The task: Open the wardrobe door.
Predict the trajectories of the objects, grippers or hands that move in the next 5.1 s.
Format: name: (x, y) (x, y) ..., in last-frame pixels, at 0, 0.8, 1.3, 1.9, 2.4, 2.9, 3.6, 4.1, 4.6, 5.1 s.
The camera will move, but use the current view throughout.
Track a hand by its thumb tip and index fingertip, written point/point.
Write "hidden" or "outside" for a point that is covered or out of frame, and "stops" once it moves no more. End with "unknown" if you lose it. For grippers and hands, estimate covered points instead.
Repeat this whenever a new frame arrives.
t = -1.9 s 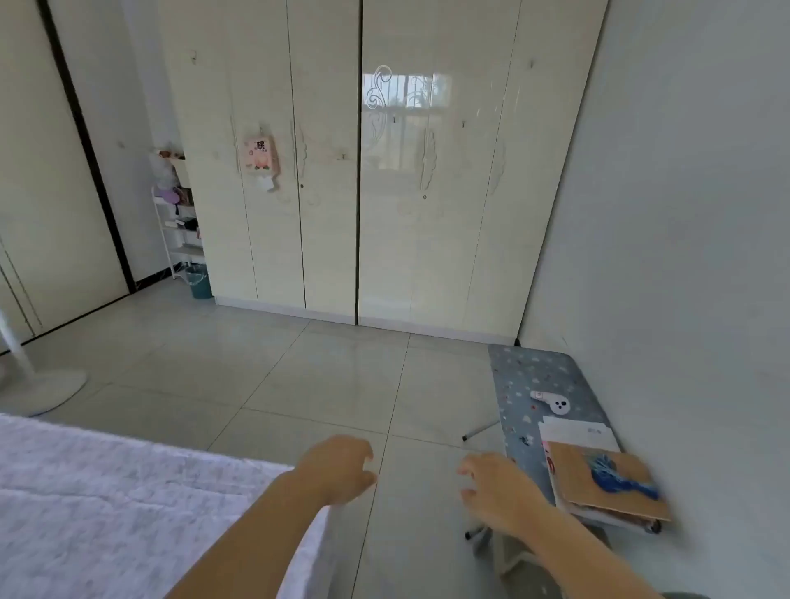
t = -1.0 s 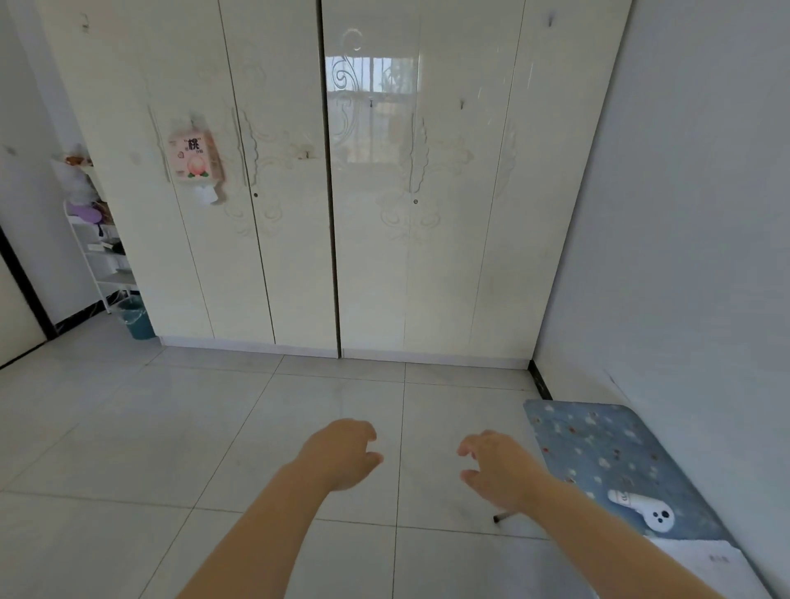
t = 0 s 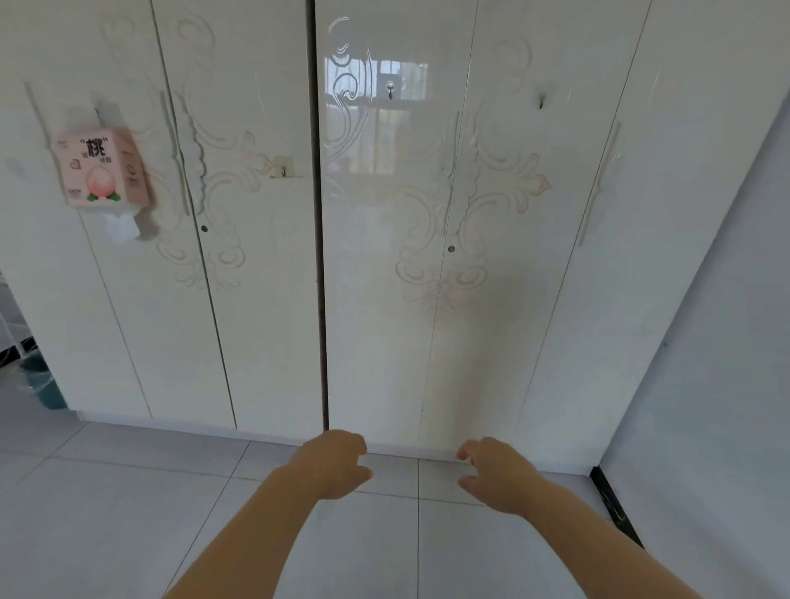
cream wardrobe door with keyhole: (515, 216) (515, 216) (515, 216) (519, 185) (521, 183) (572, 163) (641, 165) (658, 168) stops
left hand: (374, 462)/(368, 439) (406, 275)/(405, 271) (433, 198)/(438, 181) (446, 181)/(451, 161) (457, 167)/(465, 153) (544, 179)/(544, 151) (628, 201)/(634, 166) (648, 229)/(660, 175) (588, 211)/(593, 189) (464, 211)/(459, 198)
right hand: (456, 472)/(456, 450) (436, 295)/(440, 291) (446, 207)/(454, 194) (456, 165)/(477, 160) (493, 163)/(485, 166) (580, 160)/(578, 165) (645, 175)/(653, 140) (670, 192)/(681, 166) (606, 200)/(607, 190) (491, 226)/(488, 212)

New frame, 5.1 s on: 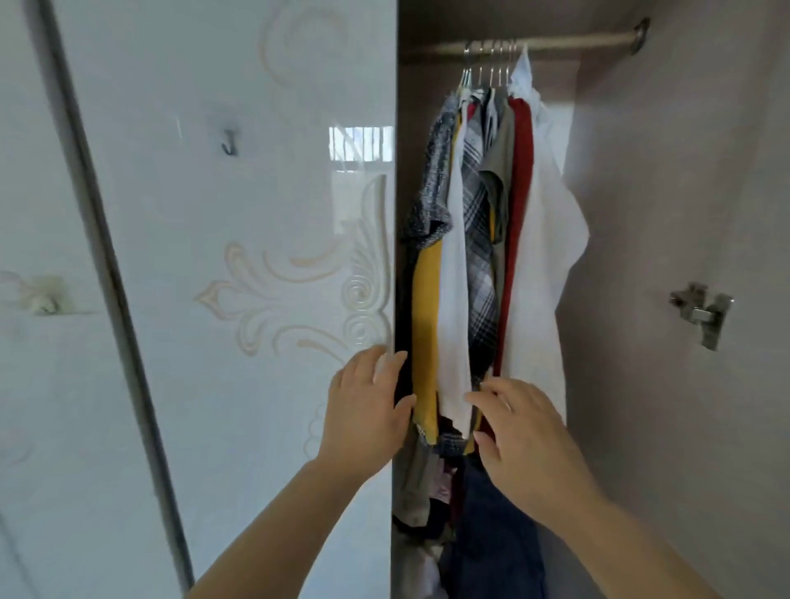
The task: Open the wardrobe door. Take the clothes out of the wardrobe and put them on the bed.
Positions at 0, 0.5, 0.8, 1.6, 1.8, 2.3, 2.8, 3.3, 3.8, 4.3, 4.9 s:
cream wardrobe door with floral pattern: (253, 321) (253, 321) (256, 286) (126, 324) outside outside outside outside outside hidden hidden
dark gray knit top on white hanger: (431, 185) (431, 185) (431, 185) (431, 185) (431, 185) (431, 185) (431, 185) (431, 185) (431, 185) (431, 185) (452, 184)
left hand: (408, 401)/(398, 362) (390, 314)/(345, 270) (382, 317)/(345, 271) (155, 431)/outside outside outside outside outside (279, 275)/(269, 252) (366, 243)/(364, 210) (421, 206)/(418, 175)
right hand: (478, 445)/(469, 405) (427, 373)/(415, 343) (413, 330)/(408, 298) (92, 318)/(87, 231) outside outside outside (80, 381)/(44, 304) (320, 270)/(303, 223) (411, 168)/(407, 127) (475, 115)/(483, 93)

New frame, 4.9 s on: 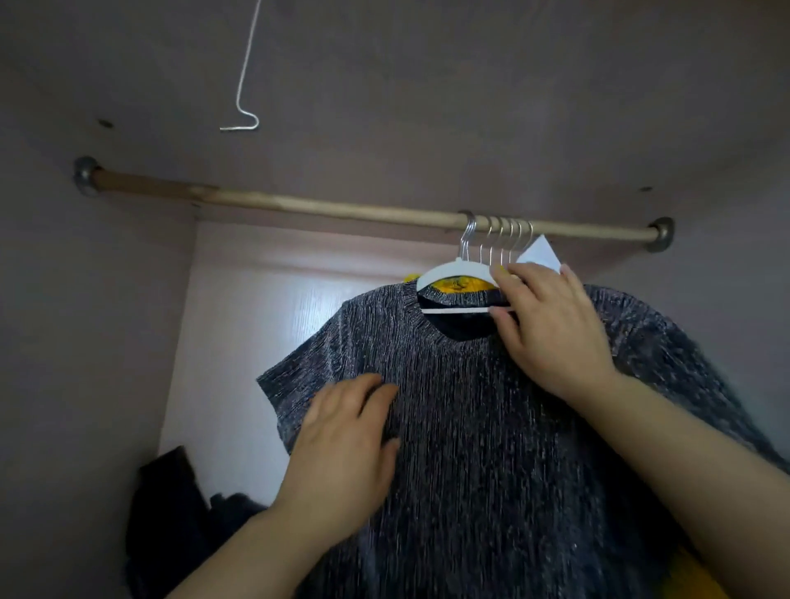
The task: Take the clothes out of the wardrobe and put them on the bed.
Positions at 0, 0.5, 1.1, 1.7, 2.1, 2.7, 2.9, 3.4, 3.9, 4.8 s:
dark gray knit top on white hanger: (494, 451) (472, 411) (472, 408) (471, 388) (467, 367) (472, 374) (451, 370) (440, 371) stops
yellow ribbed sweater on gray hanger: (691, 578) (691, 578) (691, 578) (691, 578) (691, 578) (691, 578) (691, 578) (691, 578) (436, 281) (466, 271)
left hand: (395, 456)/(391, 395) (403, 331)/(389, 278) (355, 327)/(332, 276) (398, 271)/(384, 236) (416, 263)/(419, 265) (397, 269)/(410, 264) (381, 271)/(394, 267) (382, 270)/(393, 264) (384, 274)/(395, 266) (376, 274)/(388, 266)
right hand: (493, 305)/(498, 274) (472, 252)/(482, 251) (471, 247)/(476, 242) (483, 259)/(477, 257) (488, 259)/(481, 259) (480, 263)/(470, 258) (463, 255)/(458, 256) (455, 240)/(460, 250) (433, 239)/(448, 251) (455, 228)/(464, 241)

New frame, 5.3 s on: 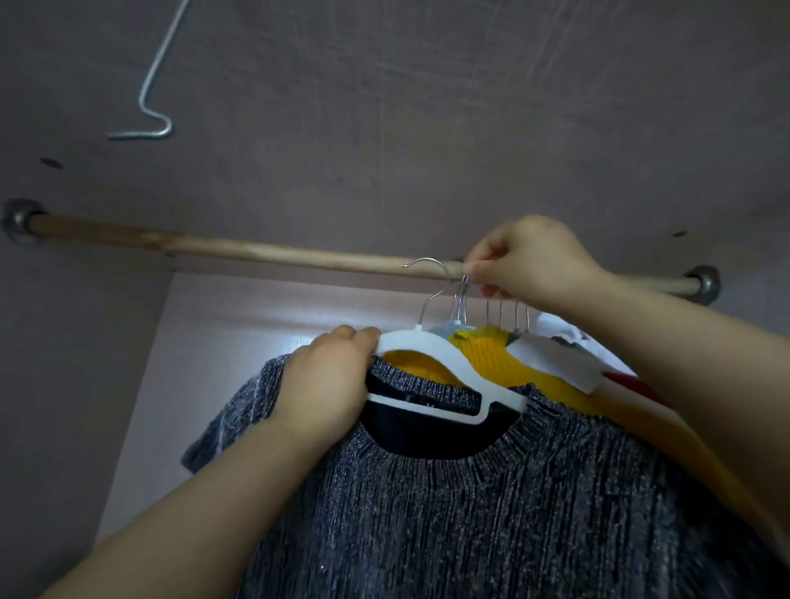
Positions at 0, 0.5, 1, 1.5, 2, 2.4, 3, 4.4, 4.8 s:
dark gray knit top on white hanger: (451, 519) outside hidden hidden hidden hidden hidden hidden hidden
yellow ribbed sweater on gray hanger: (543, 389) outside stops
left hand: (355, 360)/(381, 332) (270, 427)/(290, 419) unknown
right hand: (464, 265)/(464, 277) (361, 430)/(354, 389) unknown

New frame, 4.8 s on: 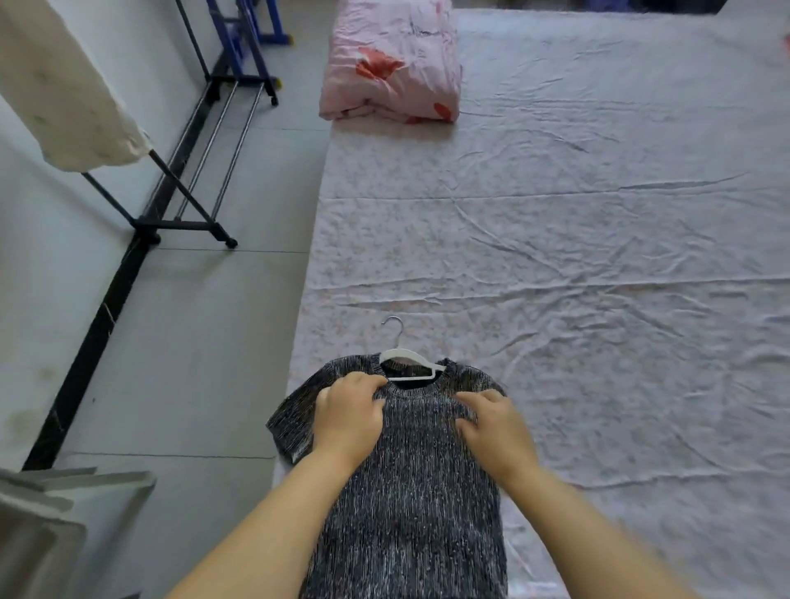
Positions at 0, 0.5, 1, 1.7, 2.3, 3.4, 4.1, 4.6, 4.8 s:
left hand: (382, 390)/(385, 369) (537, 513)/(548, 475) unknown
right hand: (456, 413)/(456, 386) outside/(628, 571) unknown

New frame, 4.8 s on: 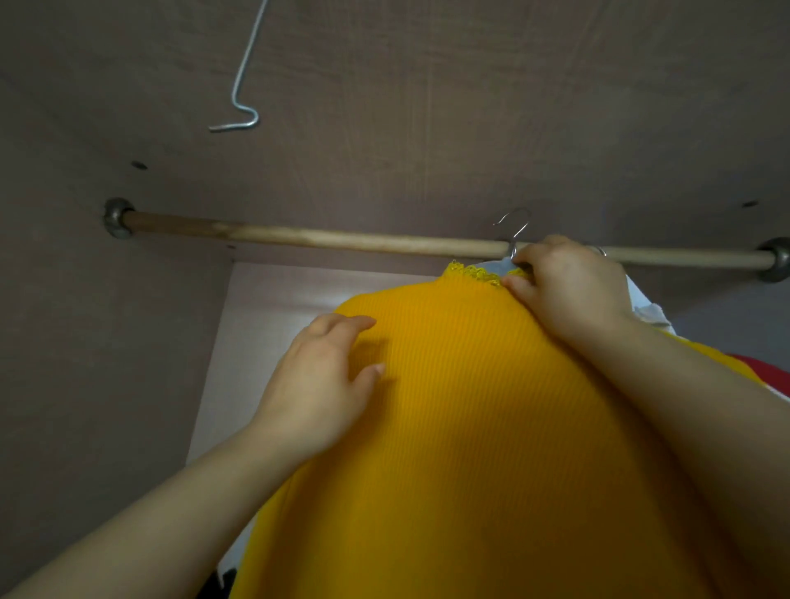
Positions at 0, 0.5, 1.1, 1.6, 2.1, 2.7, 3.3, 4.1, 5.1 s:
yellow ribbed sweater on gray hanger: (475, 445) (478, 461) (509, 443) (529, 435) (504, 457) (468, 438) outside hidden hidden
left hand: (383, 355)/(377, 305) (417, 352)/(408, 308) (460, 307)/(457, 280) (470, 290)/(474, 303) (449, 315)/(457, 298) (407, 286)/(402, 261) outside unknown
right hand: (509, 264)/(517, 250) (490, 295)/(492, 286) (494, 257)/(510, 262) (512, 237)/(527, 249) (467, 301)/(478, 285) (444, 258)/(445, 238) (95, 586)/(118, 520) unknown

